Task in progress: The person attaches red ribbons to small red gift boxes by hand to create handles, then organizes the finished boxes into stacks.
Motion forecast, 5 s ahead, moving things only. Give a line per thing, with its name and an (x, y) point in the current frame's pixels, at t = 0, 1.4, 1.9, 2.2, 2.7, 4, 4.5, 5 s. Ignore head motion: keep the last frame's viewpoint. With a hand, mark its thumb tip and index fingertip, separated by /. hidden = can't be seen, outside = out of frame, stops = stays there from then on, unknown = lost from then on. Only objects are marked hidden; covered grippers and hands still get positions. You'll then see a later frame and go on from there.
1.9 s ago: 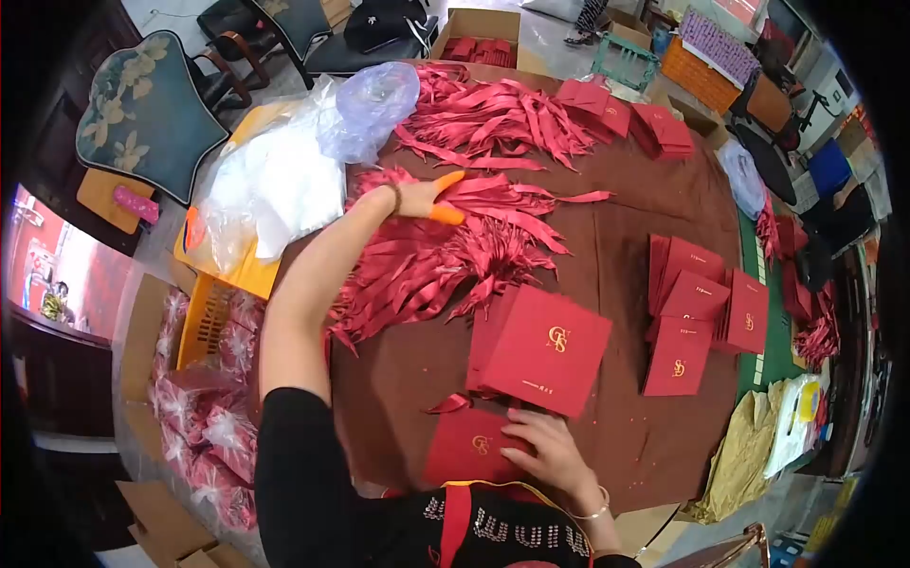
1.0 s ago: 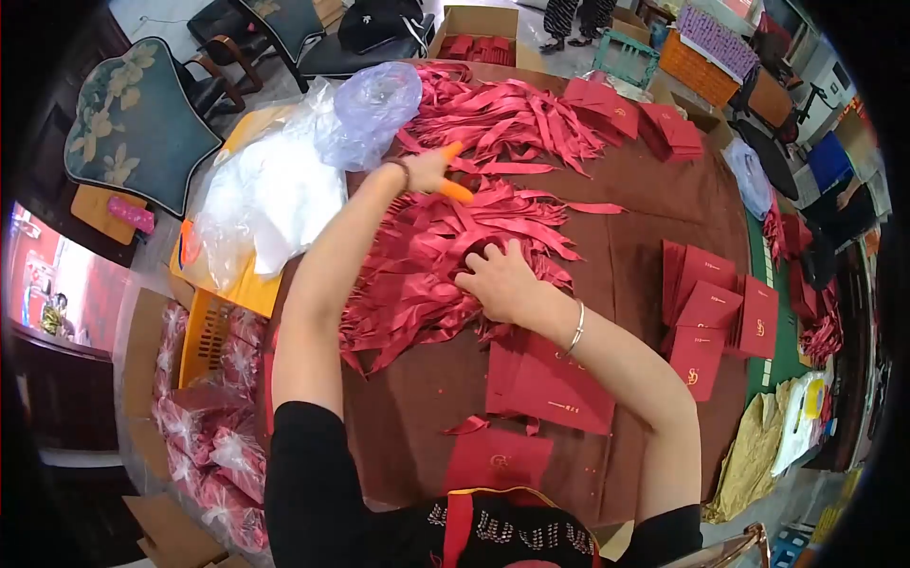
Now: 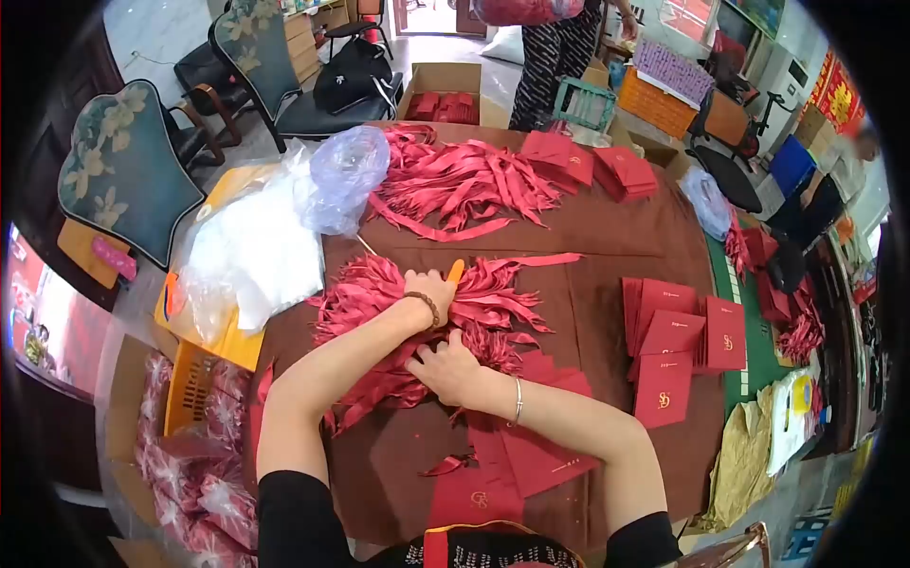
large bundle of red ribbons: (419, 293) (401, 324) (392, 326) stops
loose pile of red ribbons: (412, 369) (396, 381) stops
clear plastic bag full of red ribbons: (526, 11) (337, 238) (339, 242) (340, 237) (331, 233) (350, 227) (347, 204) (395, 41)
left hand: (438, 318)/(447, 272) (415, 329)/(438, 308) (412, 331)/(432, 315) (415, 341)/(434, 299) (287, 317)/(245, 257) (282, 252)/(257, 207) (281, 232)/(266, 197) (319, 158)/(328, 116)
right hand: (436, 387)/(415, 362) (380, 291)/(382, 240) (396, 311)/(382, 276) (415, 265)/(394, 231) (412, 188)/(401, 171) (396, 364)/(378, 304) (431, 316)/(433, 286) (540, 253)/(551, 218)

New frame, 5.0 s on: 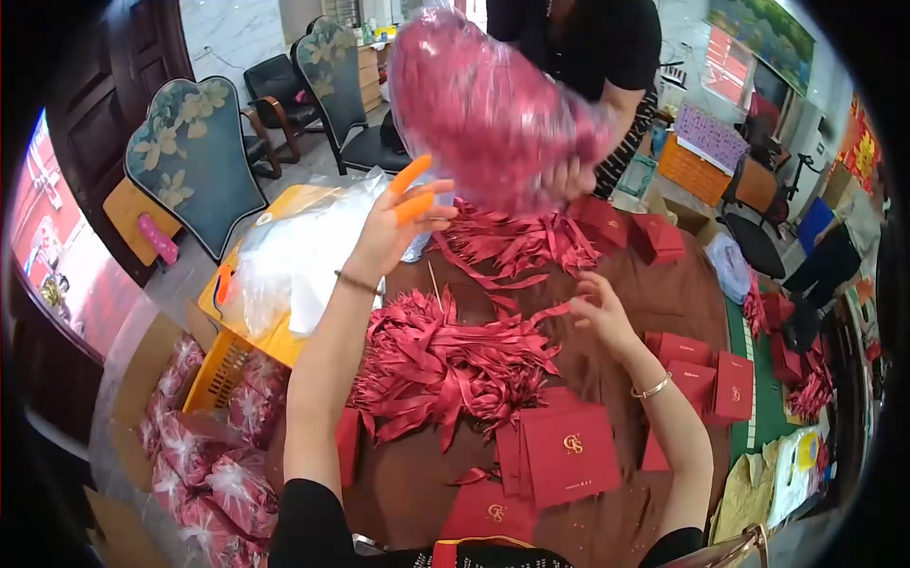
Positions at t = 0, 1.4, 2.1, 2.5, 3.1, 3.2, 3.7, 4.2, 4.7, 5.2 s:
large bundle of red ribbons: (448, 341) (448, 341) (441, 323) (433, 246) (400, 298) (401, 324) (434, 375) (442, 355) (441, 318) (486, 266)
loose pile of red ribbons: (448, 390) (440, 366) (438, 367) (436, 349) (459, 356) (459, 356) (459, 356) (432, 369) (414, 377) (433, 377)
left hand: (423, 195)/(429, 162) (447, 407)/(452, 384) (468, 434)/(474, 418) (468, 401)/(472, 381) (430, 365)/(415, 338) (408, 341)/(398, 314) (397, 419)/(425, 373) (438, 420)/(471, 402) (444, 381)/(468, 363) (441, 359)/(444, 335)
right hand: (578, 297)/(590, 271) (540, 353)/(539, 335) (481, 341)/(477, 308) (451, 245)/(434, 210) (427, 301)/(407, 268) (413, 331)/(396, 307) (462, 362)/(471, 346) (507, 318)/(522, 318) (498, 292)/(501, 280) (507, 184)/(508, 183)

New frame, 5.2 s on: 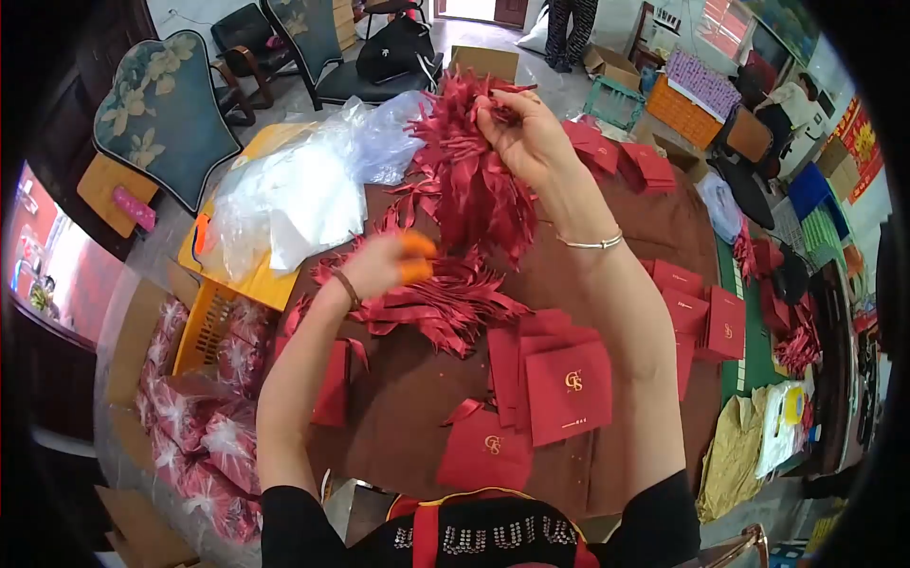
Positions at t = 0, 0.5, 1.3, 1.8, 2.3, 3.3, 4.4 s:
large bundle of red ribbons: (476, 168) (531, 196) (561, 262) (549, 262) (541, 298) (499, 271) (527, 295)
thin white tie strip: hidden hidden (572, 232) (541, 207) (512, 185) (435, 283) (407, 277)
left hand: (429, 278)/(430, 253) (502, 126)/(530, 131) (542, 246)/(539, 230) (523, 247)/(522, 250) (484, 142)/(484, 154) (281, 269)/(313, 286) (320, 233)/(319, 248)
right hand: (496, 90)/(497, 90) (584, 175)/(571, 158) (597, 219)/(548, 203) (580, 232)/(537, 221) (548, 271)/(511, 245) (479, 254)/(511, 183) (564, 281)/(533, 261)

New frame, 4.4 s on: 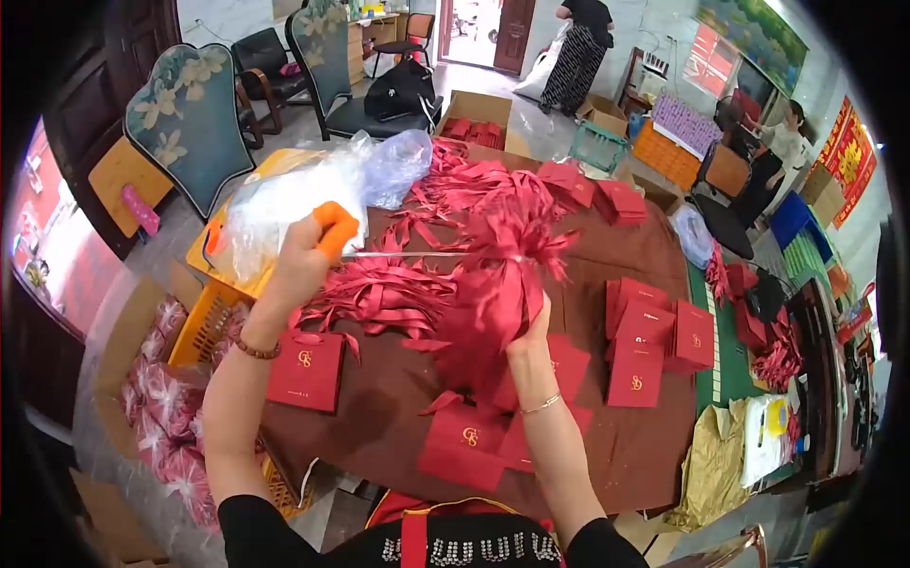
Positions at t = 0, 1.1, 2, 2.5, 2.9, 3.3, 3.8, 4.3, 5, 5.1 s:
large bundle of red ribbons: (498, 284) (463, 307) (567, 302) (391, 209) (357, 247) (380, 293) (373, 286) stops
thin white tie strip: (405, 254) (201, 181) (231, 417) (266, 493) hidden hidden hidden hidden hidden hidden
few loose red ribbon strands: hidden hidden hidden (585, 436) (585, 436) (585, 436) (590, 436) (583, 436) (632, 388) (629, 331)
left hand: (346, 215)/(343, 227) (126, 131)/(127, 131) (60, 373)/(65, 365) (323, 541)/(317, 541) (359, 542)/(358, 540) (353, 523)/(350, 521) (360, 511)/(357, 505) (369, 504)/(365, 498) (394, 505)/(389, 500) (390, 499)/(385, 494)
right hand: (529, 275)/(503, 258) (484, 302)/(465, 277) (569, 393)/(545, 367) (401, 181)/(394, 178) (358, 219)/(354, 216) (400, 285)/(399, 284) (609, 418)/(612, 402) (603, 458)/(608, 425) (636, 376)/(629, 366) (627, 324)/(617, 317)

